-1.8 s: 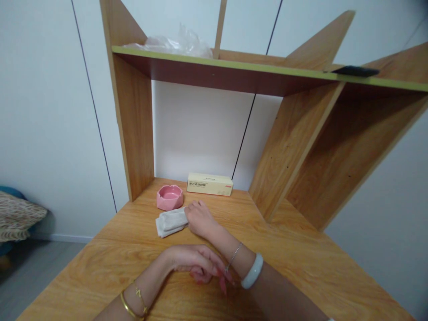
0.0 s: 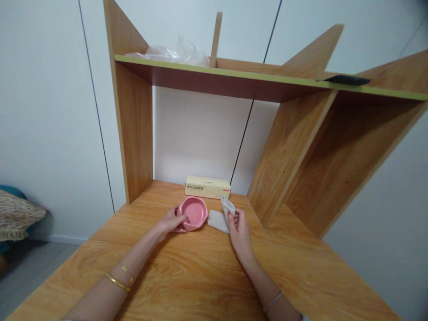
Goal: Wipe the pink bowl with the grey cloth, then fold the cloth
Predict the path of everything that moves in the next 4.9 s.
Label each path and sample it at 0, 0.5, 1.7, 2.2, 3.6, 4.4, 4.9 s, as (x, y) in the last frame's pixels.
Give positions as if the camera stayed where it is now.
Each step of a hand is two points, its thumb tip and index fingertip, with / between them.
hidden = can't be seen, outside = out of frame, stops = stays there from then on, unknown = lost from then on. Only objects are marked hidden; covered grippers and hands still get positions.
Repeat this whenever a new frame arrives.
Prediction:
pink bowl: (193, 214) (196, 217) hidden (205, 222) stops
grey cloth: (221, 216) (215, 215) (222, 226) stops
left hand: (189, 218)/(185, 209) (201, 224)/(192, 213) unknown
right hand: (230, 216)/(229, 212) (211, 222)/(211, 217) (221, 221)/(229, 205) stops

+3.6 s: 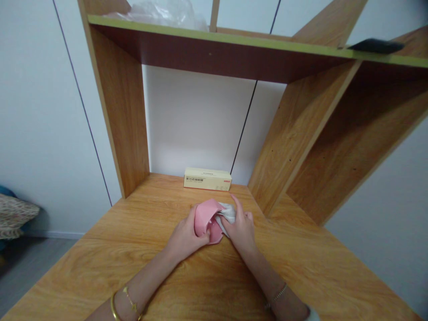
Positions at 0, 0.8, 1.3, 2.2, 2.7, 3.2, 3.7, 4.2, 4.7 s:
grey cloth: (226, 218) (225, 218) (224, 218) (223, 222) (223, 222) (223, 222) (222, 226) (224, 217) (220, 223)

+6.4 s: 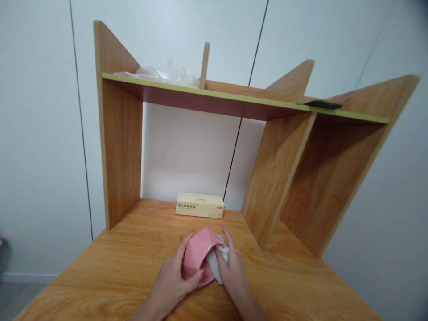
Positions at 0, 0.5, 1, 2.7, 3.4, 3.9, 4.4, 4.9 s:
left hand: (200, 271)/(191, 235) (203, 270)/(194, 244) (197, 278)/(195, 247) (203, 272)/(197, 253) (202, 269)/(192, 253) (203, 283)/(198, 257) (208, 275)/(200, 250) (198, 275)/(194, 251)

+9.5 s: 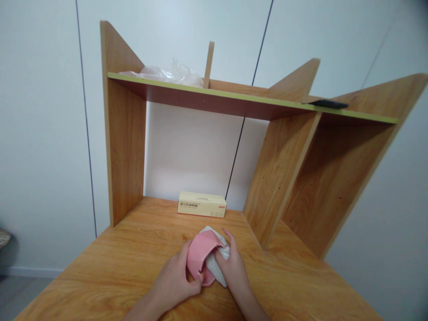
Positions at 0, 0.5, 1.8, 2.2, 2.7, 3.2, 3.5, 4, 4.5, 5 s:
pink bowl: (203, 255) (203, 255) (197, 241) (178, 229) (177, 222) (198, 225) (239, 234) (245, 241) stops
grey cloth: (216, 256) (216, 257) (220, 255) (215, 253) (196, 287) (199, 286) (199, 286) (199, 286) (197, 281) (222, 278)
left hand: (197, 275)/(200, 246) (198, 275)/(199, 246) (198, 251)/(190, 247) (177, 233)/(179, 240) (176, 231)/(176, 236) (188, 240)/(187, 236) (188, 241)/(191, 247) (193, 248)/(192, 266) (193, 250)/(197, 270) (201, 260)/(206, 263)
right hand: (217, 250)/(223, 231) (217, 248)/(223, 231) (223, 239)/(229, 229) (221, 245)/(223, 239) (197, 246)/(195, 243) (213, 225)/(207, 222) (250, 232)/(245, 240) (257, 237)/(257, 244) (214, 301)/(193, 266) (250, 316)/(224, 293)

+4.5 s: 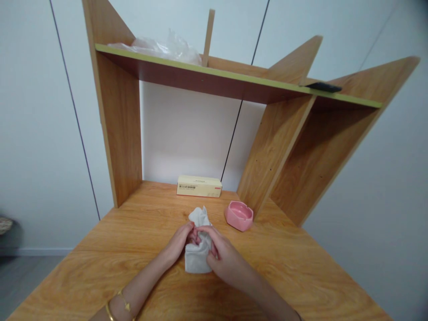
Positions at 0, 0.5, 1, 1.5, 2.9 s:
grey cloth: (199, 243) (220, 241) (263, 276) (261, 271) (246, 251)
left hand: (194, 222)/(198, 238) (201, 229)/(205, 232) (205, 235)/(210, 240) (207, 236)/(211, 242) (203, 234)/(206, 240)
right hand: (213, 258)/(195, 234) (241, 267)/(221, 253) (285, 288)/(289, 291) (282, 258)/(275, 258) (262, 250)/(266, 247)

